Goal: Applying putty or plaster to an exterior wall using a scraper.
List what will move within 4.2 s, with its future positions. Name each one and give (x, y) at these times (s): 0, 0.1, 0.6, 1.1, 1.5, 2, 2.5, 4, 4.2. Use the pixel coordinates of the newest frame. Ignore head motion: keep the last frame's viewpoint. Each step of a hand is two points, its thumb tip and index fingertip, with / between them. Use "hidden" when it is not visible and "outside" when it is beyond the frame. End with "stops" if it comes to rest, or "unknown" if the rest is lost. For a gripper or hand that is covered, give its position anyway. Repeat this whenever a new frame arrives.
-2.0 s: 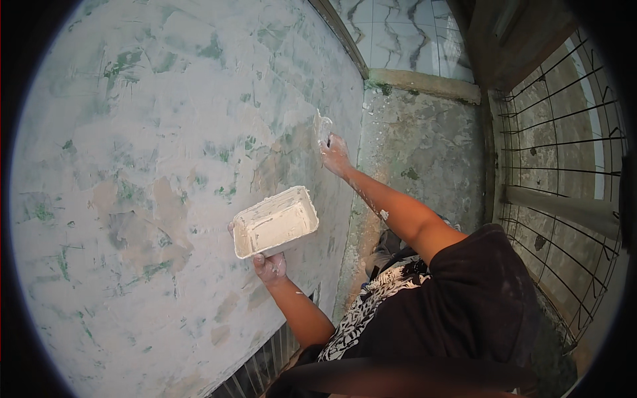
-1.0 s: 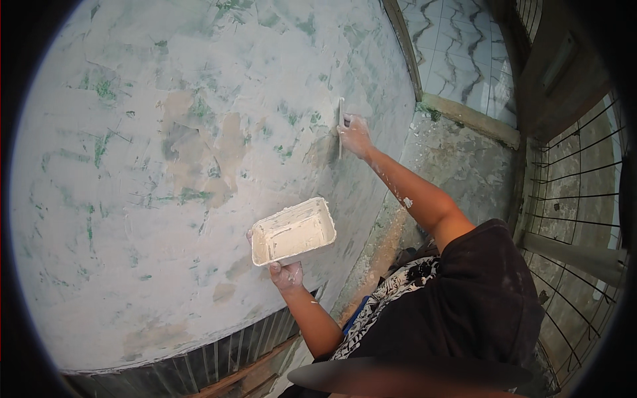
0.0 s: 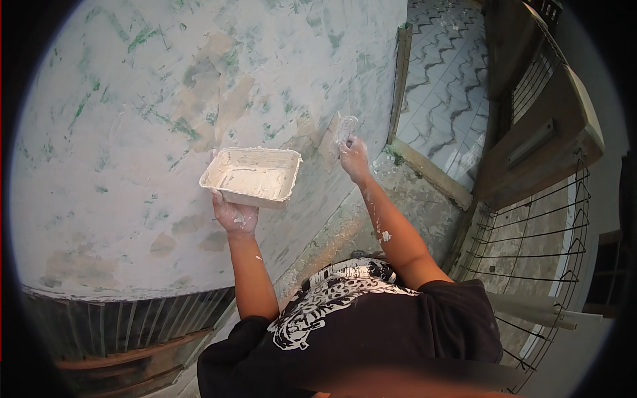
rectangular plastic putty tub: (251, 176) (247, 183) (222, 201) (230, 192) (235, 197) (235, 201) (242, 200) (202, 209) (198, 207)
wide putty-covered scraper: (343, 132) (337, 140) (280, 111) (277, 162) (253, 169) (253, 171) (258, 175) (270, 156) (321, 138)
left hand: (209, 192)/(217, 159) (206, 200)/(213, 166) (189, 220)/(192, 191) (191, 196)/(205, 166) (196, 197)/(209, 164) (190, 201)/(209, 168) (195, 199)/(214, 165) (163, 225)/(175, 195) (158, 226)/(169, 194)
right hand: (338, 144)/(334, 143) (340, 137)/(336, 136) (294, 117)/(287, 116) (288, 155)/(285, 145) (261, 169)/(263, 154) (262, 171)/(264, 156) (267, 175)/(271, 161) (281, 168)/(275, 153) (318, 150)/(318, 143)

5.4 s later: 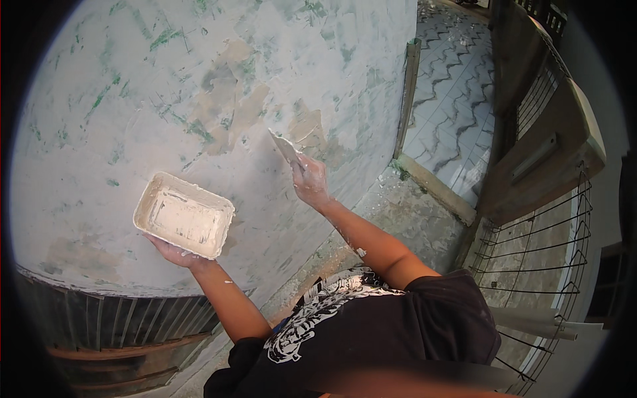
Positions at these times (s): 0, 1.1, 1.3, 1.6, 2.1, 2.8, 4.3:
rectangular plastic putty tub: (184, 215) (175, 238) (174, 230) (175, 236) (172, 216) (181, 217) (159, 272)
wide putty-covered scraper: (286, 149) (276, 125) (249, 190) (347, 138) (265, 160) (299, 133) (310, 100)
left hand: (147, 233)/(154, 201) (143, 262)/(145, 229) (140, 255)/(143, 222) (143, 262)/(144, 228) (136, 245)/(141, 210) (143, 241)/(149, 207) (135, 298)/(128, 270)
right hand: (298, 163)/(295, 151) (278, 152)/(279, 134) (265, 196)/(256, 180) (339, 142)/(340, 141) (275, 172)/(275, 168) (304, 150)/(304, 147) (308, 120)/(310, 108)

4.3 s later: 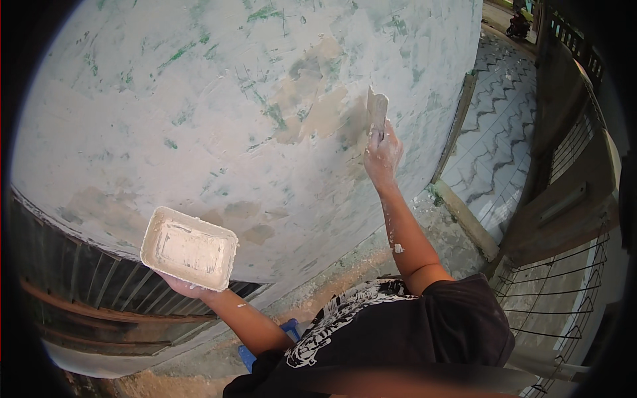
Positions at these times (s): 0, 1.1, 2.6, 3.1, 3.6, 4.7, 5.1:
rectangular plastic putty tub: (189, 249) (178, 241) (170, 266) (176, 265) (173, 270) (244, 237) (315, 214)
wide putty-covered scraper: (376, 112) (303, 133) (326, 93) (236, 175) (197, 207) (299, 218) (397, 220)
left hand: (156, 270)/(156, 240) (145, 255)/(149, 226) (140, 281)/(141, 254) (147, 278)/(150, 252) (147, 286)/(147, 260) (203, 236)/(220, 211) (262, 201)/(295, 178)
right hand: (371, 131)/(374, 120) (312, 147)/(310, 139) (320, 111)/(325, 110) (247, 189)/(237, 174) (213, 219)/(189, 198) (294, 229)/(299, 220) (391, 234)/(391, 225)

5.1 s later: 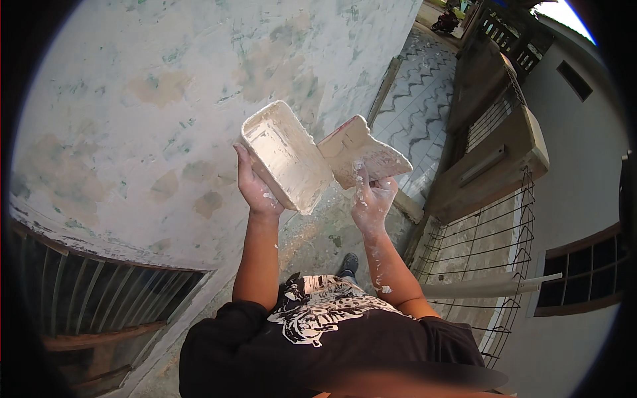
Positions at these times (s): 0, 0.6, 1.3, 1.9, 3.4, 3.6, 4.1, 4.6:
rectangular plastic putty tub: (286, 156) (390, 127) (408, 111) (319, 82) (343, 74) (343, 69) (341, 72) (321, 86)
wide putty-covered scraper: (360, 154) (439, 151) (432, 140) (383, 100) (369, 66) (377, 62) (387, 66) (373, 58)
left hand: (234, 146)/(265, 125) (356, 103)/(380, 96) (382, 88)/(400, 86) (280, 83)/(294, 64) (324, 72)/(316, 62) (319, 65)/(317, 57) (308, 63)/(314, 55) (286, 81)/(293, 70)
right hand: (357, 166)/(354, 160) (435, 158)/(433, 153) (431, 150)/(430, 140) (391, 95)/(385, 95) (372, 83)/(369, 68) (376, 77)/(377, 63) (386, 69)/(389, 70) (368, 70)/(369, 59)

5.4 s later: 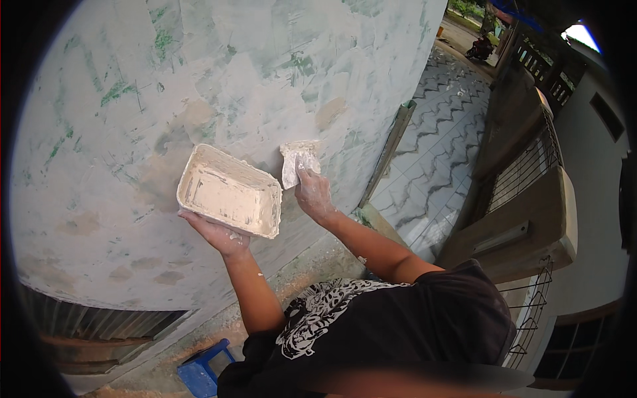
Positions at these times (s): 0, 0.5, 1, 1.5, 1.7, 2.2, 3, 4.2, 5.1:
rectangular plastic putty tub: (230, 191) (231, 188) (231, 185) (256, 175) (274, 179) (297, 195) (309, 178) (286, 202) (346, 123)
wide putty-covered scraper: (300, 162) (310, 139) (364, 101) (350, 148) (366, 135) (354, 170) (361, 172) (359, 148) (392, 113)
right hand: (306, 180)/(303, 154) (306, 161)/(307, 139) (362, 120)/(365, 106) (353, 162)/(351, 161) (360, 148)/(362, 143) (353, 182)/(353, 185) (362, 184)/(362, 181) (355, 156)/(356, 158) (389, 125)/(390, 113)

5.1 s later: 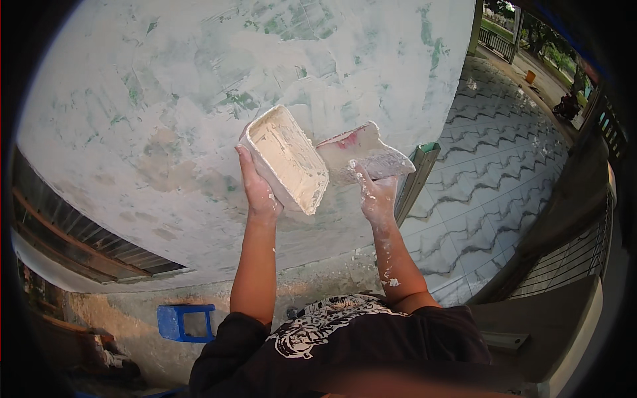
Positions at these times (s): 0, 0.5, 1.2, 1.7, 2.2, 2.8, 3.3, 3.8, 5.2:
rectangular plastic putty tub: (284, 159) (259, 93) (245, 78) (226, 77) (221, 85) (187, 108) (170, 124) (156, 122) (166, 147)
wide putty-covered scraper: (362, 155) (346, 108) (269, 28) (281, 74) (317, 117) (304, 57) (343, 4) (315, 33) (347, 32)
left hand: (233, 148)/(265, 128) (185, 82)/(237, 51) (179, 49)/(231, 17) (147, 64)/(203, 14) (159, 82)/(200, 51) (129, 117)/(161, 82) (111, 144)/(136, 105) (97, 147)/(115, 106) (111, 158)/(133, 122)
right hand: (354, 168)/(360, 155) (354, 123)/(356, 111) (319, 45)/(309, 16) (306, 94)/(314, 70) (320, 99)/(306, 86) (307, 85)/(292, 61) (353, 24)/(355, 2) (321, 54)/(317, 30) (342, 59)/(343, 42)

